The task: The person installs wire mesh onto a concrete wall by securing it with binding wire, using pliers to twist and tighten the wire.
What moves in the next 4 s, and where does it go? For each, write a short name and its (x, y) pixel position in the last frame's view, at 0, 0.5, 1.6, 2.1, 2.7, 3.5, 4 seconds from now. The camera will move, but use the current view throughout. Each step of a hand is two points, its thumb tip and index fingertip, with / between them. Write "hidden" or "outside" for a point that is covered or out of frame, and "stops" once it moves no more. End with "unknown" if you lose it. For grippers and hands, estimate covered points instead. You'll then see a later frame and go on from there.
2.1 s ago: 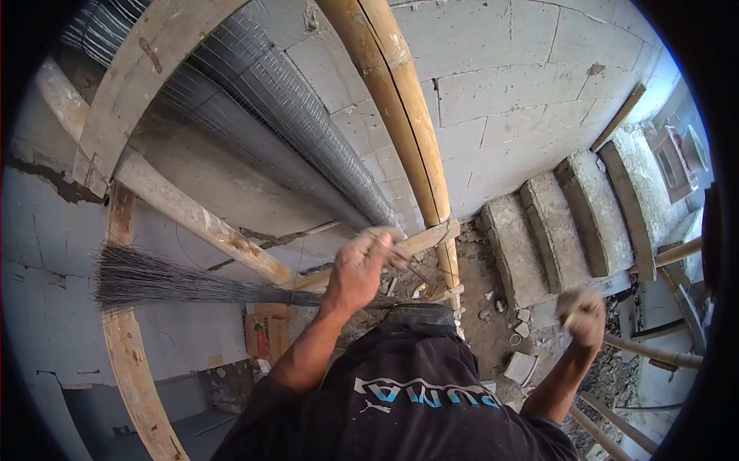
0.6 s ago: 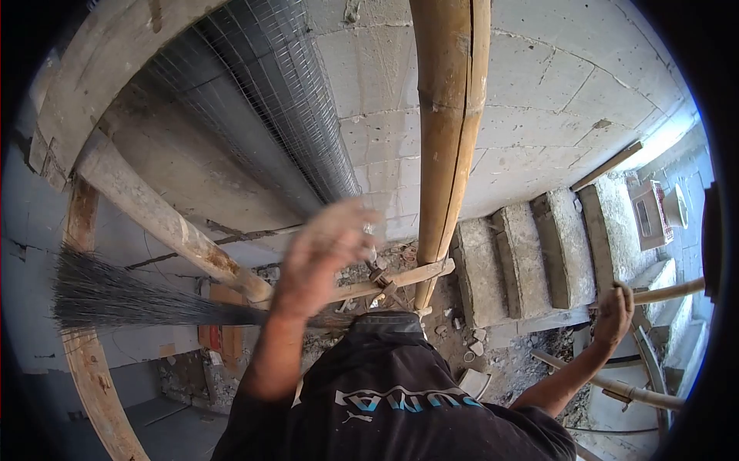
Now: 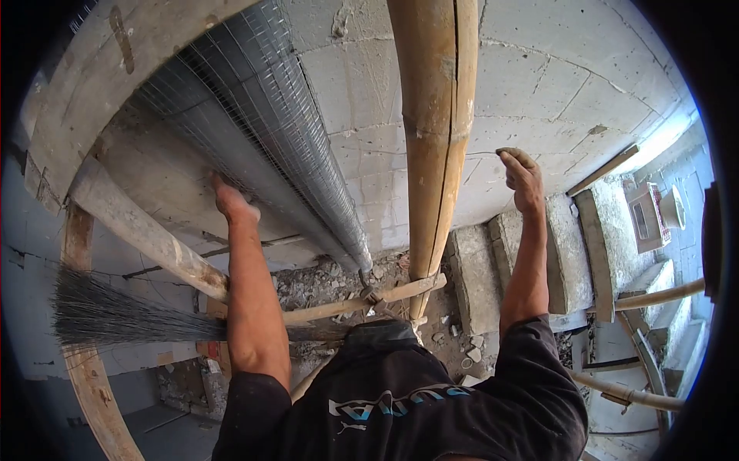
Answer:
thin binding wire strand: (476, 152) hidden (480, 193) (407, 175) (413, 208) (403, 169) (396, 145)
left hand: (213, 172)/(227, 169) (233, 172)/(246, 167) (378, 154)/(377, 168) (376, 144)/(383, 147) (371, 187)/(378, 185) (303, 201)/(317, 195) (226, 177)/(241, 167)
right hand: (504, 155)/(499, 153) (488, 138)/(484, 138) (508, 207)/(505, 204) (485, 264)/(472, 264) (502, 258)/(498, 261) (471, 194)/(469, 191) (448, 175)/(447, 170)

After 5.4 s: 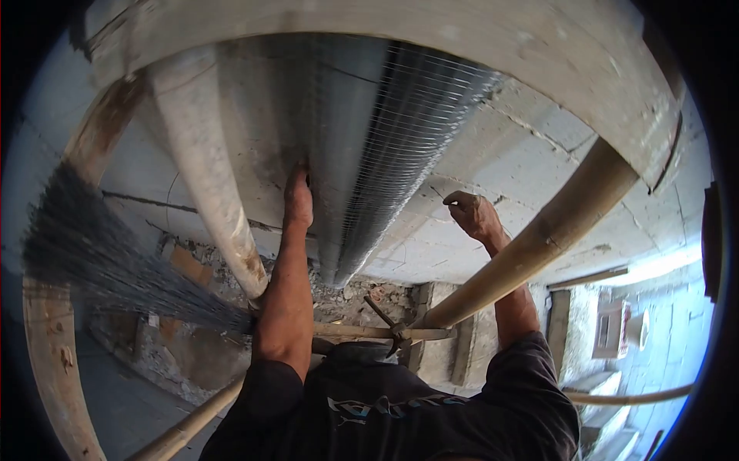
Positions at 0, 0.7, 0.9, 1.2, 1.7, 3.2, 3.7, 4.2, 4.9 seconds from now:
thin binding wire strand: (432, 188) (433, 207) (428, 200) (422, 193) (427, 192) (426, 193) (417, 194) (425, 181) (431, 183)
left hand: (301, 164)/(310, 156) (306, 164)/(312, 163) (309, 169)/(312, 166) (312, 173)/(312, 167) (302, 171)/(305, 166) (279, 186)/(279, 183) (272, 206)/(274, 208) (309, 182)/(304, 188) (309, 182)/(300, 188)
right hand: (453, 208)/(449, 202) (447, 234)/(445, 227) (444, 222)/(441, 210) (429, 202)/(425, 192) (429, 193)/(436, 194) (422, 190)/(424, 185) (427, 187)/(423, 184) (438, 184)/(434, 178) (444, 183)/(443, 177)

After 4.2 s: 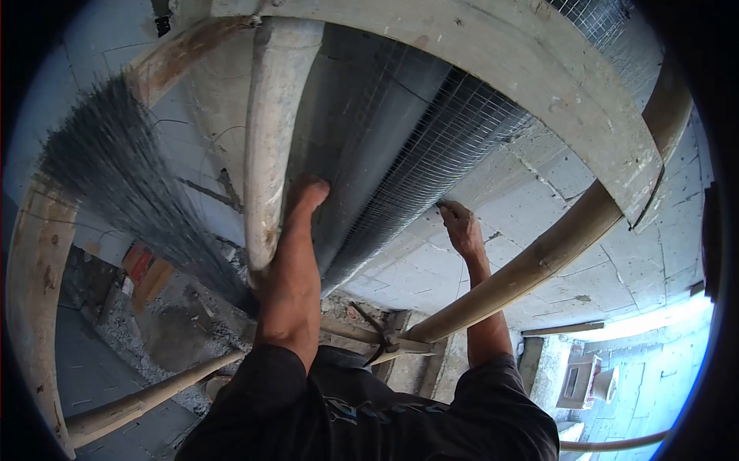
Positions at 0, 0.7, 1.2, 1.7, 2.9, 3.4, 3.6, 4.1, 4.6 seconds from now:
thin binding wire strand: (434, 204) (439, 207) (415, 223) (412, 219) (402, 241) (402, 233) (407, 231) (409, 222) (400, 224)
left hand: (328, 183)/(320, 187) (327, 182)/(316, 186) (276, 175)/(277, 177) (354, 235)/(361, 236) (407, 245)/(425, 259) (386, 236)/(330, 197) (396, 225)/(336, 174) (403, 228)/(338, 178) (374, 210)/(340, 162)
right hand: (446, 209)/(443, 203) (451, 209)/(450, 204) (418, 207)/(416, 206) (420, 213)/(415, 215) (407, 240)/(406, 239) (409, 237)/(412, 226) (413, 236)/(428, 213) (410, 231)/(411, 205) (406, 235)/(414, 206)

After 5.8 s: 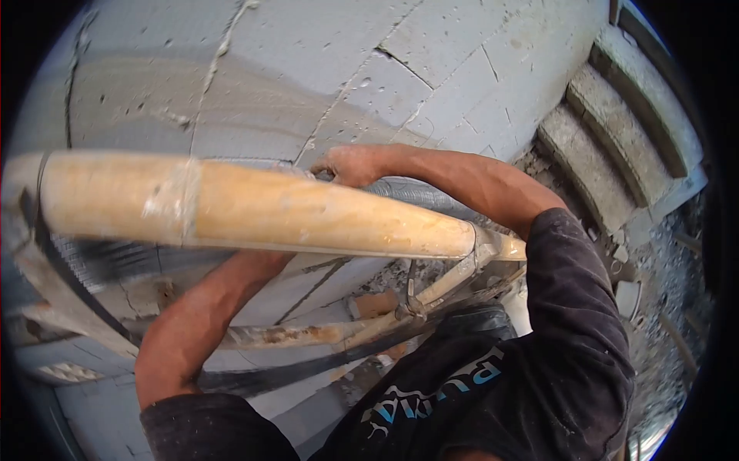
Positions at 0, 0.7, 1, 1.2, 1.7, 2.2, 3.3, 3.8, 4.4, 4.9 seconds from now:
thin binding wire strand: hidden (326, 175) (325, 179) (325, 181) (310, 171) (318, 178) hidden hidden hidden hidden
left hand: (315, 218)/(318, 187) (303, 202)/(306, 172) (300, 215)/(303, 183) (300, 203)/(302, 181) (303, 213)/(304, 174) (330, 224)/(304, 191) (312, 204)/(314, 187) (313, 211)/(316, 185) (316, 212)/(320, 179) (316, 216)/(318, 175)
right hand: (327, 197)/(318, 177) (341, 200)/(341, 186) (341, 194)/(337, 185) (340, 193)/(337, 186) (341, 187)/(331, 183) (340, 189)/(340, 186) (334, 185)/(340, 187) (357, 205)/(356, 197) (351, 183)/(353, 178) (357, 190)/(358, 183)

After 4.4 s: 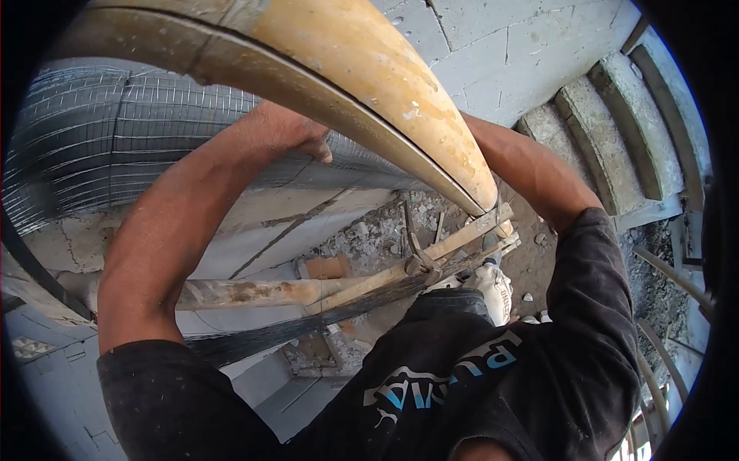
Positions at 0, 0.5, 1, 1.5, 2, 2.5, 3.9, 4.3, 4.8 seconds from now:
thin binding wire strand: hidden hidden hidden hidden (353, 114) (353, 111) (337, 119) stops
long-handled metal pliers: (419, 254) (419, 254) (419, 254) (419, 254) (419, 254) (424, 255) (375, 111) (373, 113) (360, 103)
left hand: (315, 144)/(325, 107) (314, 148)/(325, 101) (318, 159)/(331, 100) (317, 162)/(326, 102) (322, 147)/(311, 110) stops
right hand: (365, 115)/(362, 114) (370, 125)/(366, 121) (368, 120)/(362, 115) (371, 117)/(365, 112) (446, 89)/(438, 92) (434, 271)/(445, 259) (415, 109)/(397, 76) (407, 122)/(396, 86) (411, 85)/(408, 56)

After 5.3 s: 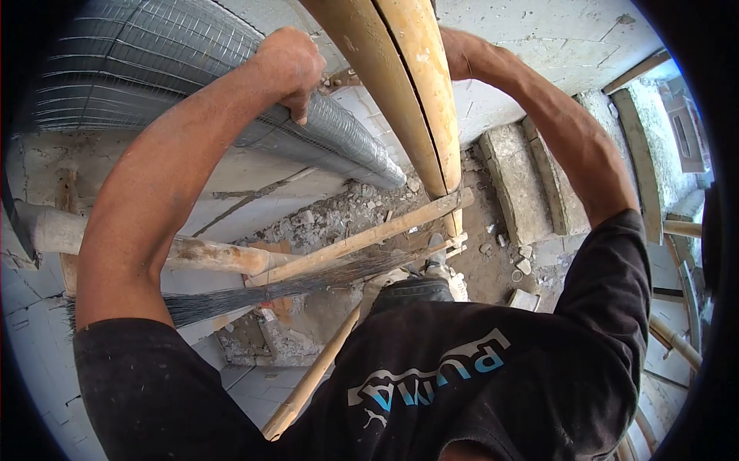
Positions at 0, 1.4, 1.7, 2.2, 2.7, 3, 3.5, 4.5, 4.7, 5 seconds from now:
long-handled metal pliers: (349, 78) (337, 83) (346, 90) (351, 95) (353, 90) (351, 94) (340, 86) (357, 93) (355, 88) (353, 86)
right hand: (406, 80)/(403, 56) (418, 84)/(424, 49) (415, 76)/(432, 117) (429, 130)/(416, 99) (423, 87)/(443, 104) (443, 137)/(445, 128) (444, 92)/(439, 48) (436, 133)/(444, 112) (432, 104)/(438, 68) (434, 87)/(443, 68)

